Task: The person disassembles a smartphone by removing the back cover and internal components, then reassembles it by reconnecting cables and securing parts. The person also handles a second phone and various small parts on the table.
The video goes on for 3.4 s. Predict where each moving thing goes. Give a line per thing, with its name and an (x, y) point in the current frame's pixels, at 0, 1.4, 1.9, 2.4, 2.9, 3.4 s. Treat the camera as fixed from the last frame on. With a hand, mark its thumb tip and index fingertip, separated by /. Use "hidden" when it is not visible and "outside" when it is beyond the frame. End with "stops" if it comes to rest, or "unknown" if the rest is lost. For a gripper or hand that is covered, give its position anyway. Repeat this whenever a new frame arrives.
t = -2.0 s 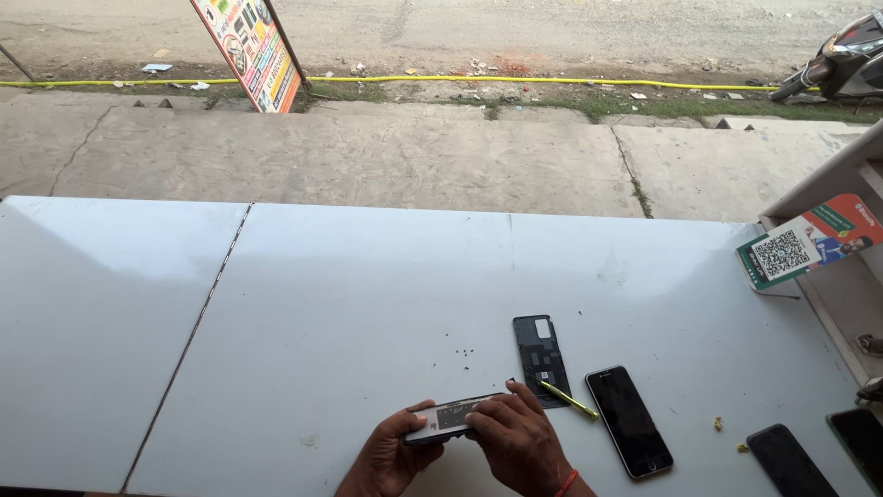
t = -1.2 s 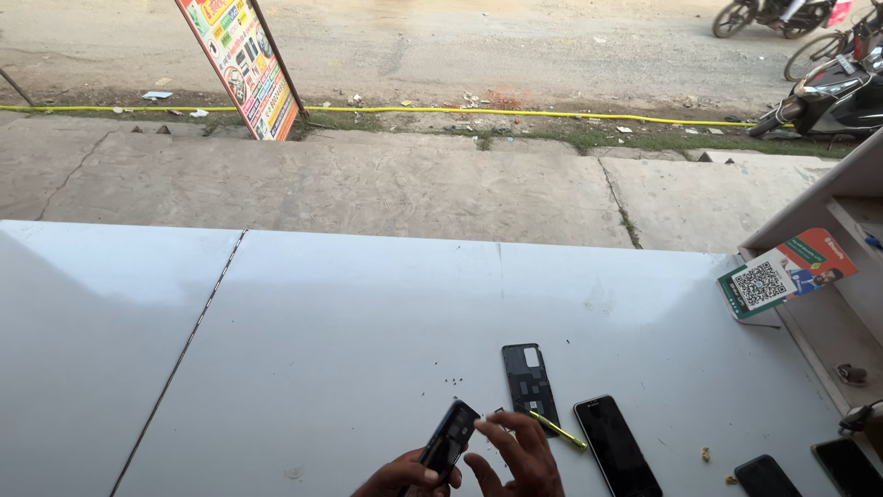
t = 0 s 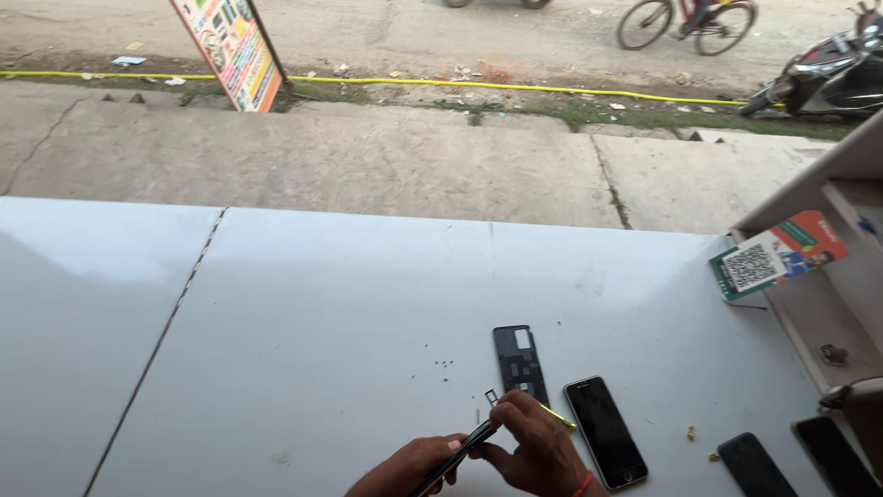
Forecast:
opened smartphone body with exposed battery: (457, 457) (443, 445) (446, 445) (418, 424) (395, 425) (442, 465)
black plastic phone midframe: (461, 454) (464, 453) (475, 448) (498, 455) (521, 379) (514, 375)
left hand: (460, 429)/(467, 464) (436, 433)/(473, 435) (441, 425)/(478, 432) (408, 404)/(444, 397) (387, 415)/(414, 405) (425, 429)/(449, 438)
right hand: (472, 452)/(494, 424) (483, 423)/(480, 392) (490, 417)/(483, 396) (529, 433)/(544, 424) (554, 412)/(560, 409) (502, 422)/(498, 406)

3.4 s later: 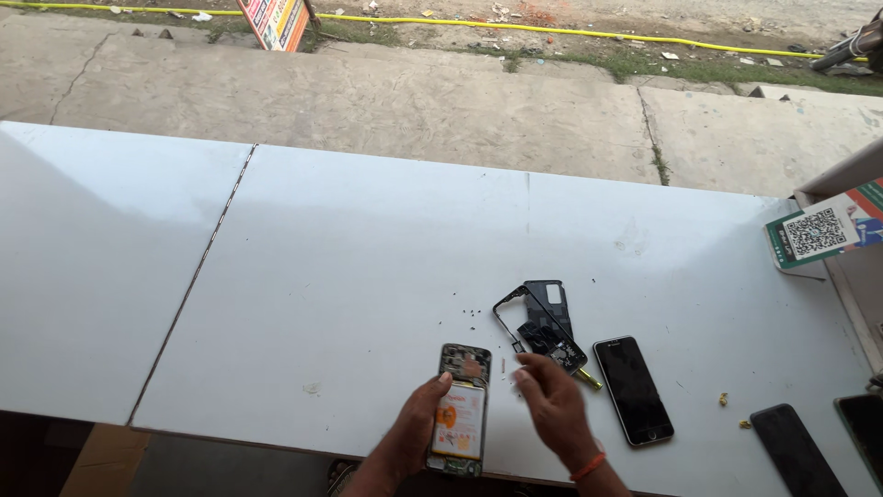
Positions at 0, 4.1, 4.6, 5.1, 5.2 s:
opened smartphone body with exposed battery: (461, 410) (339, 292) (394, 346) (428, 379) (426, 397)
left hand: (446, 376)/(468, 386) (320, 257)/(349, 274) unknown

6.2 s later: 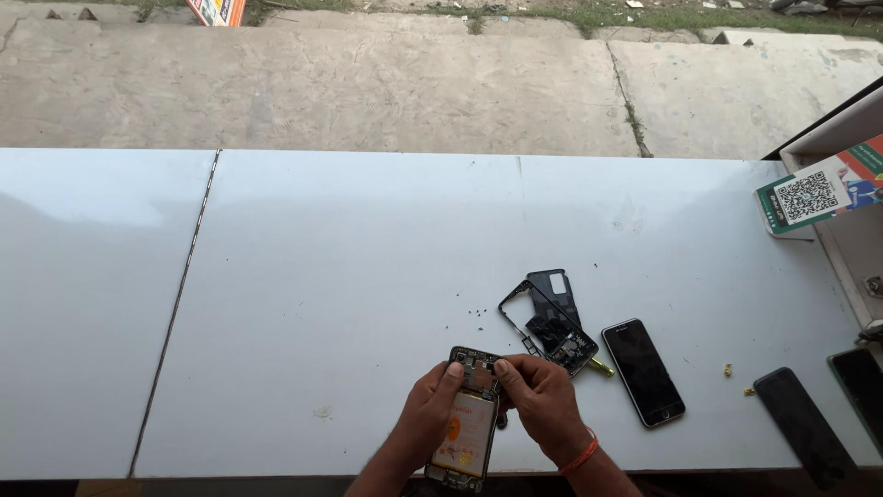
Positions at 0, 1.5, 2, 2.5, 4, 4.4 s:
opened smartphone body with exposed battery: (465, 418) (390, 348) (384, 342) (418, 370) (481, 371) (467, 343)
left hand: (455, 365)/(475, 384) (381, 304)/(401, 313) (377, 295)/(396, 303) (403, 324)/(422, 334) (467, 362)/(476, 368) (458, 346)/(463, 350)

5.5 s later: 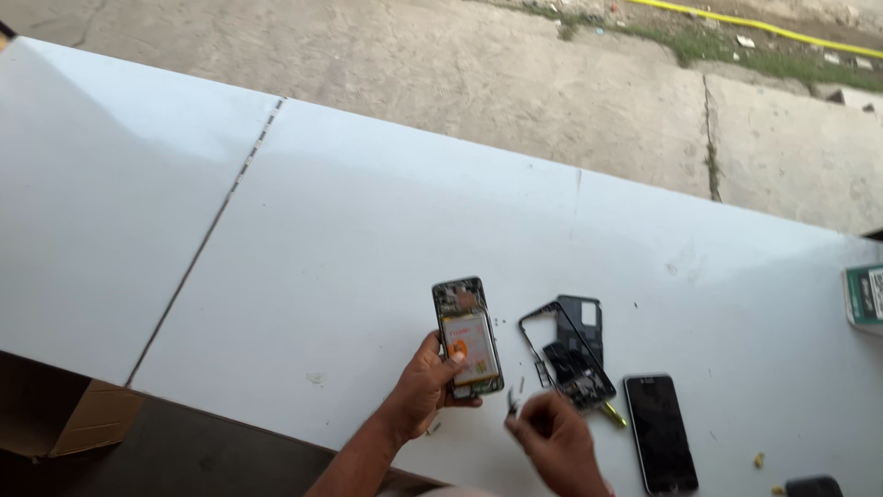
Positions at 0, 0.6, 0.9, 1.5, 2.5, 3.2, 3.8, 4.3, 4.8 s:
opened smartphone body with exposed battery: (468, 337) (489, 338) (488, 337) (487, 338) (494, 349) (476, 386) (482, 369) (428, 326) (401, 328)
small gold flex cable: (433, 428) (433, 428) (433, 428) (433, 428) (433, 428) (433, 428) (433, 428) (433, 428) (432, 400)
left hand: (461, 350)/(465, 333) (486, 373)/(483, 329) (480, 400)/(478, 326) (490, 396)/(479, 330) (493, 407)/(487, 343) (483, 430)/(475, 370) (481, 408)/(476, 369) (435, 369)/(426, 333) (404, 366)/(383, 316)
right hand: (509, 421)/(524, 409) (521, 388)/(515, 381) (524, 387)/(524, 378) (518, 391)/(518, 382) (522, 393)/(528, 403) (477, 415)/(489, 435) (492, 412)/(497, 436) (495, 413)/(494, 424) (440, 411)/(436, 407)

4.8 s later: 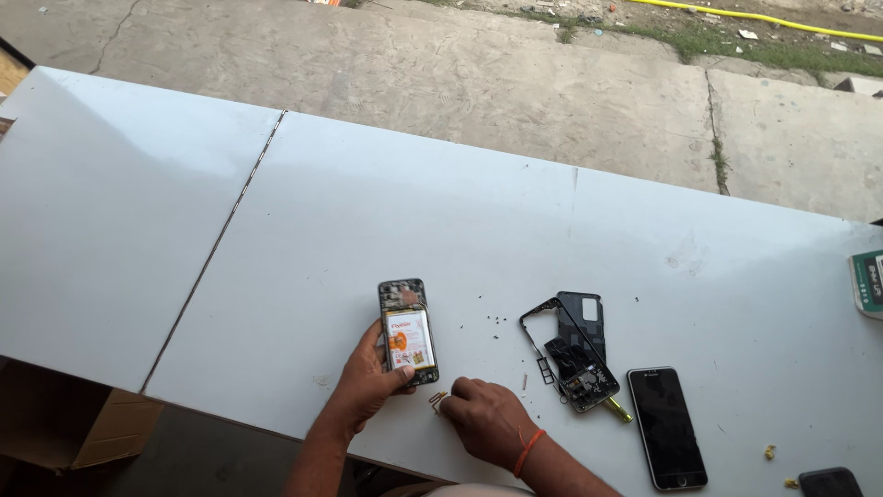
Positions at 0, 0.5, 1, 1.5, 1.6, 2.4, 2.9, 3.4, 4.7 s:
opened smartphone body with exposed battery: (408, 333) (460, 365) (463, 370) (466, 372) (464, 373) (462, 374) (461, 373) (460, 358) (460, 358)
black plastic phone midframe: (568, 355) (568, 355) (568, 355) (568, 355) (568, 355) (568, 355) (568, 355) (568, 355) (572, 378)
small gold flex cable: (437, 400) (511, 391) (502, 392) (480, 402) (478, 405) (470, 411) (500, 397) (494, 388) hidden
left hand: (412, 370)/(390, 321) (458, 402)/(435, 343) (458, 407)/(439, 354) (464, 411)/(441, 358) (463, 415)/(440, 361) (464, 415)/(429, 367) (464, 411)/(429, 363) (505, 336)/(505, 305) (525, 368)/(533, 356)
right hand: (450, 414)/(445, 410) (519, 401)/(519, 400) (505, 405)/(500, 399) (491, 409)/(488, 403) (491, 409)/(488, 405) (487, 413)/(484, 407) (506, 416)/(507, 401) (521, 378)/(529, 383) (589, 405)/(588, 397)

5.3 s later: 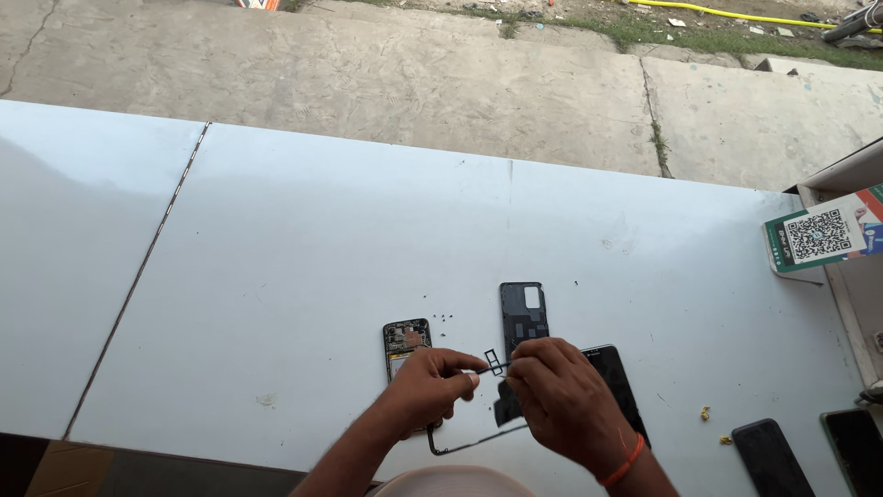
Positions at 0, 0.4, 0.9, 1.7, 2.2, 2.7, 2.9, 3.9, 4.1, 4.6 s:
black plastic phone midframe: (493, 407) (499, 417) (502, 418) (505, 419) (505, 418) (502, 412) (500, 427) (457, 472) (455, 476) (454, 481)
left hand: (474, 381)/(485, 370) (481, 391)/(492, 385) (485, 392)/(495, 387) (487, 395)/(498, 390) (487, 394)/(497, 389) (491, 387)/(489, 385) (471, 371)/(475, 358) (417, 420)/(441, 375) (427, 428)/(444, 379) (430, 424)/(447, 391)
right hand: (513, 381)/(518, 378) (513, 381)/(512, 379) (515, 383)/(515, 378) (516, 382)/(516, 382) (516, 380)/(528, 386) (511, 382)/(520, 384) (515, 390)/(521, 405) (496, 464)/(489, 477) (486, 471)/(482, 477) (485, 471)/(481, 486)

